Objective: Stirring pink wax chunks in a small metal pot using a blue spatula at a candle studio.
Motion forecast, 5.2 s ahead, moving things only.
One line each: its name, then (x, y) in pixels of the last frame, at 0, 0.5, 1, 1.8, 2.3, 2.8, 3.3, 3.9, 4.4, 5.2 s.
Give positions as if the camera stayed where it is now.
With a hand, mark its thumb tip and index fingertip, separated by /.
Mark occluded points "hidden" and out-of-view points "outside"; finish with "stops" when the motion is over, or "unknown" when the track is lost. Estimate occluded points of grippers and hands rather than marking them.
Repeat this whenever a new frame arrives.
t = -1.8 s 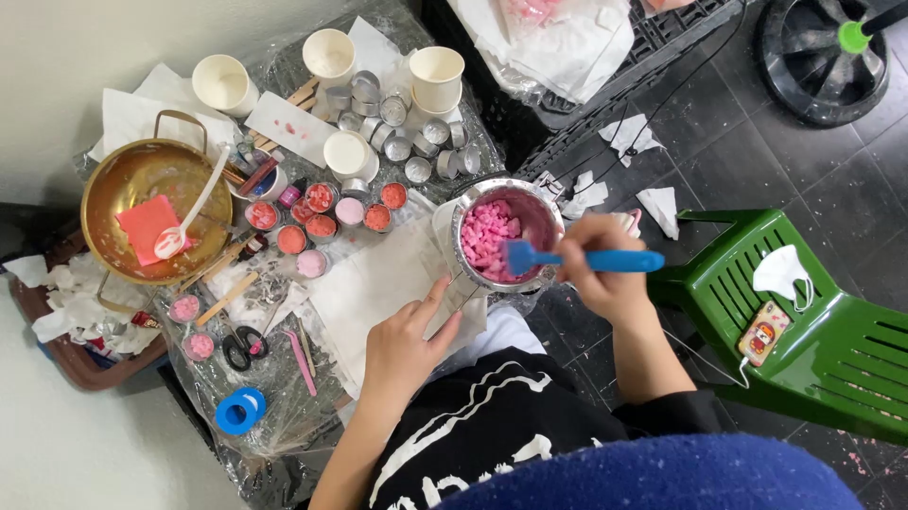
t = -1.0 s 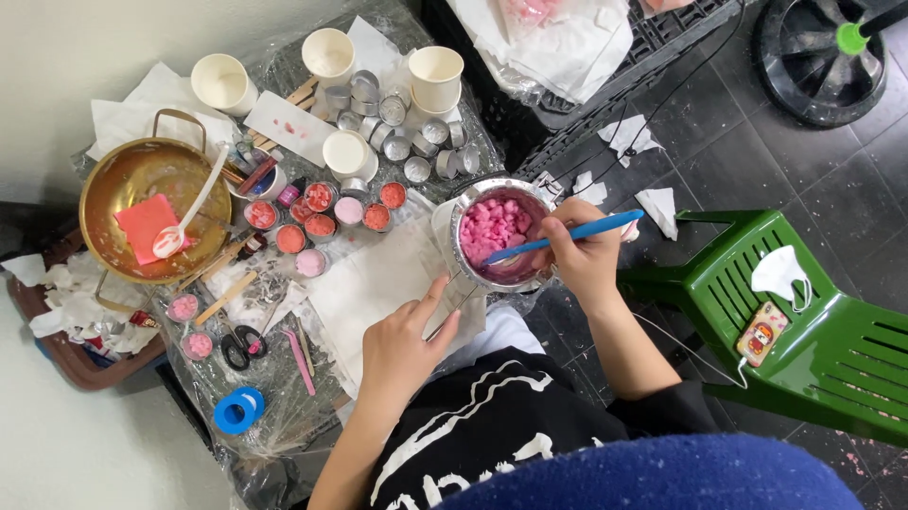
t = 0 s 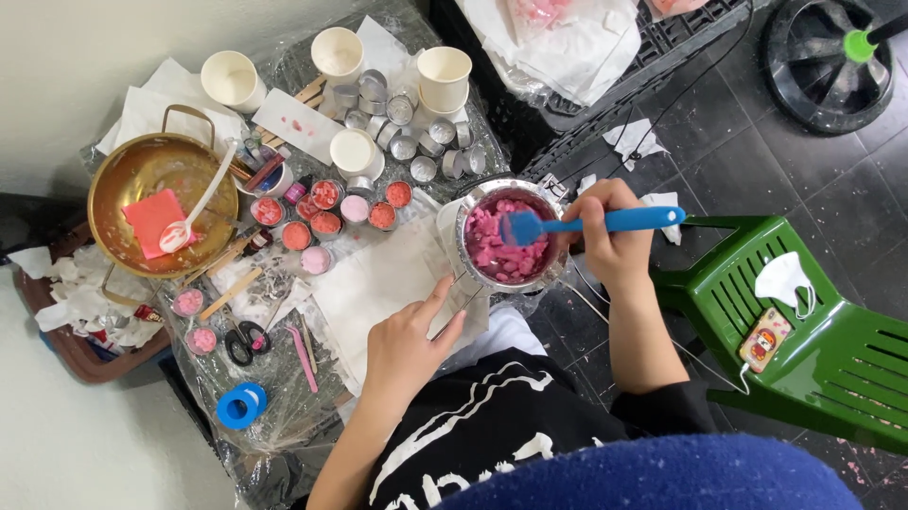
blue spatula: (592, 222) (546, 238) (548, 246) (554, 273) (554, 249) (602, 233) (557, 256) (550, 250) (573, 229) (554, 234)
right hand: (589, 201)/(580, 214) (519, 225)/(524, 233) (529, 230)/(535, 239) (534, 259)/(538, 264) (531, 244)/(540, 243) (595, 210)/(585, 225) (538, 246)/(546, 253) (531, 237)/(532, 250) (565, 204)/(555, 223) (538, 214)/(538, 230)

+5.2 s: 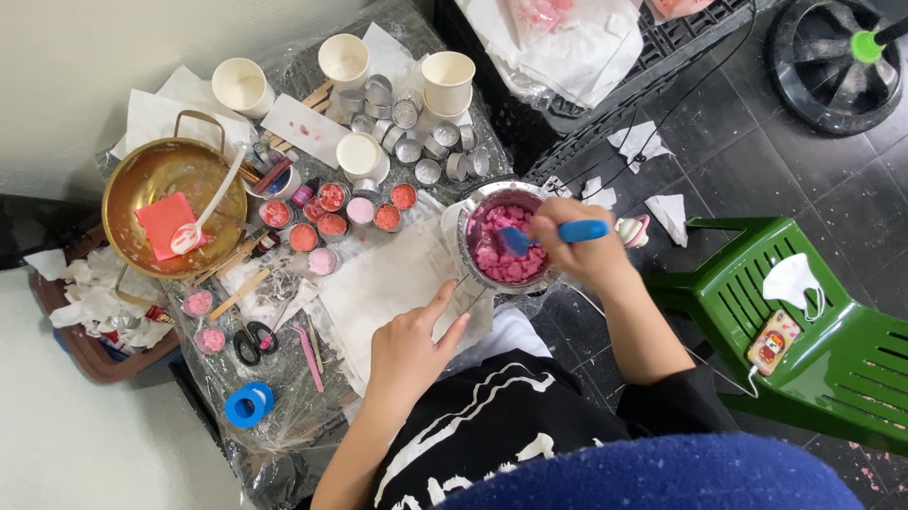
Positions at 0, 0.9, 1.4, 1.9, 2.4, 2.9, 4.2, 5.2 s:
blue spatula: (555, 235) (556, 260) (582, 228) (500, 244) (564, 214) (577, 216) (576, 208) (630, 252)
left hand: (465, 319)/(452, 282) (465, 320)/(452, 279) (421, 291)/(415, 249) (414, 280)/(415, 245) (416, 273)/(418, 238) (422, 283)/(422, 246) (429, 296)/(424, 258) (433, 301)/(429, 260)
right hand: (538, 216)/(538, 232) (536, 246)/(534, 255) (566, 229)/(578, 221) (492, 264)/(487, 255) (555, 215)/(555, 212) (567, 211)/(567, 205) (578, 198)/(573, 202) (629, 251)/(624, 243)

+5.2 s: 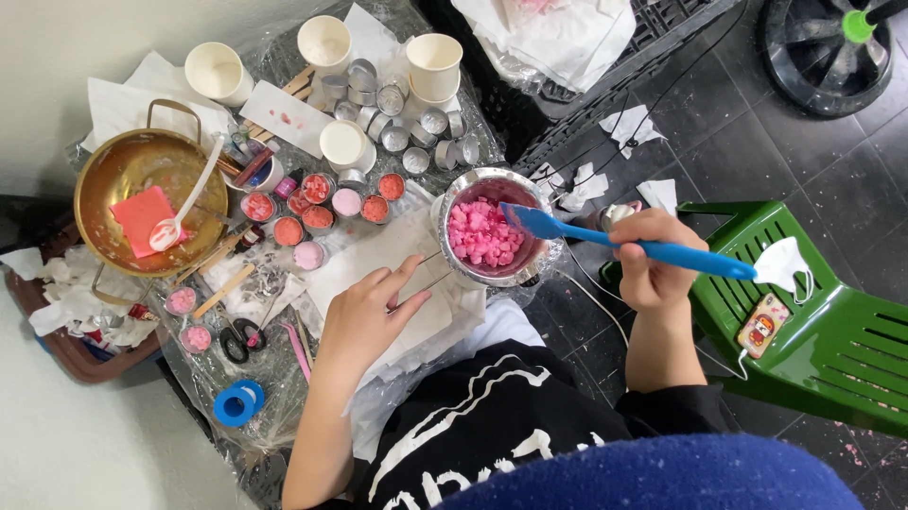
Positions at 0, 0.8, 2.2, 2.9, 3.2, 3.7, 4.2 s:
blue spatula: (624, 245) (545, 223) (557, 228) (535, 265) (581, 227) (545, 261) (545, 249)
right hand: (624, 244)/(618, 235) (531, 228)/(534, 221) (556, 233)/(554, 226) (534, 284)/(528, 269) (579, 231)/(571, 225) (538, 272)/(533, 263) (542, 258)/(538, 252)

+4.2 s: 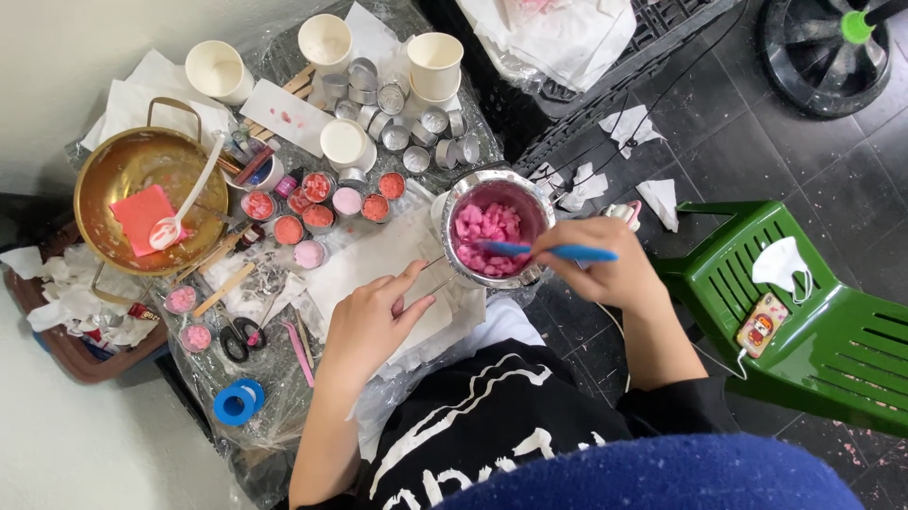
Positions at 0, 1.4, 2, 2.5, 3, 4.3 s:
blue spatula: (546, 251) (545, 222) (545, 219) (554, 210) (556, 210) (538, 219)
right hand: (543, 259)/(539, 253) (539, 229)/(538, 224) (539, 226)/(535, 219) (544, 209)/(544, 206) (547, 209)/(544, 207) (534, 225)/(530, 222)

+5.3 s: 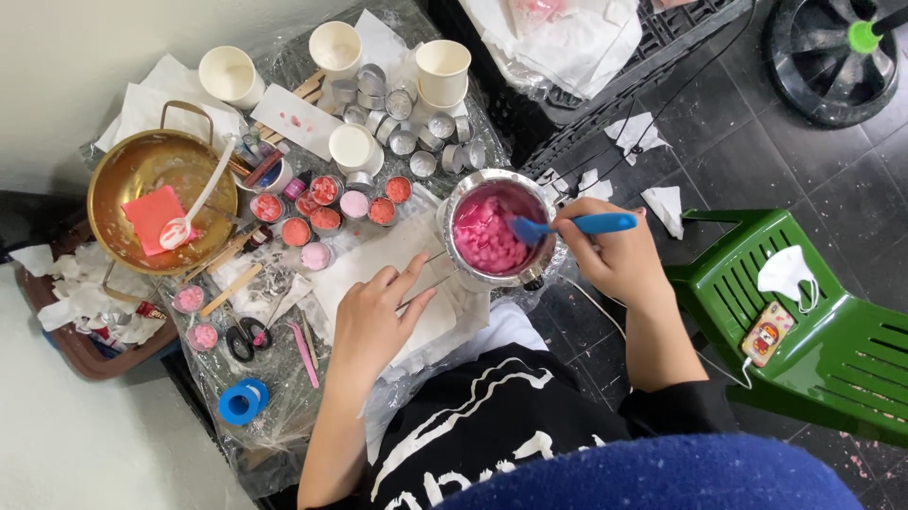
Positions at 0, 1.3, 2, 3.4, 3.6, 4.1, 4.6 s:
blue spatula: (572, 227) (519, 240) (533, 215) (538, 231) (520, 232) (509, 235) (525, 229)
left hand: (432, 294)/(426, 253) (452, 318)/(444, 276) stops
right hand: (562, 225)/(559, 222) (509, 237)/(511, 240) (524, 210)/(523, 214) (526, 221)/(524, 222) (512, 226)/(511, 226) (496, 234)/(501, 231) (513, 225)/(514, 223)

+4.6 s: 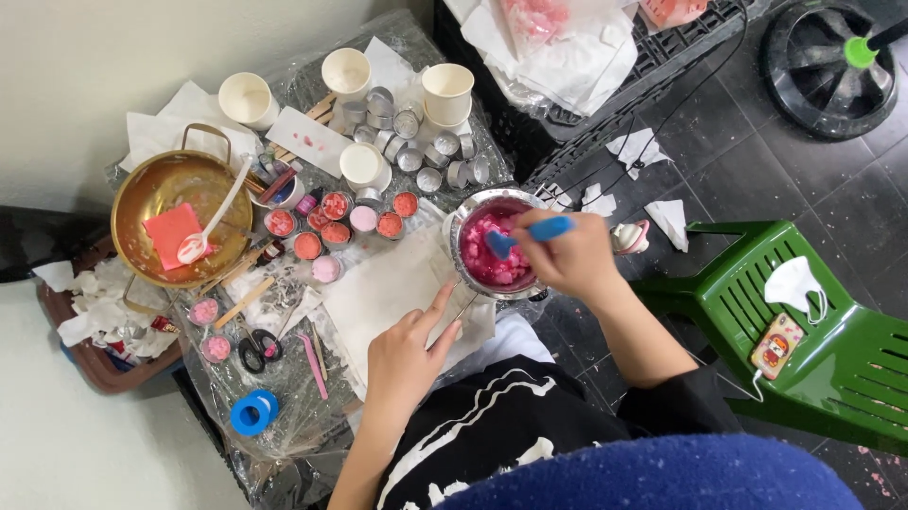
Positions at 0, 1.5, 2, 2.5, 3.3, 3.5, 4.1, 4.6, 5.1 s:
blue spatula: (529, 235) (550, 240) (560, 233) (543, 240) (532, 239) (545, 265) (534, 276) (549, 279) (552, 257)
right hand: (518, 231)/(519, 230) (538, 236)/(542, 239) (545, 222)/(546, 229) (533, 237)/(535, 240) (524, 247)/(516, 236) (537, 273)/(530, 264) (526, 285)/(523, 278) (543, 280)/(537, 279) (545, 261)/(540, 254)

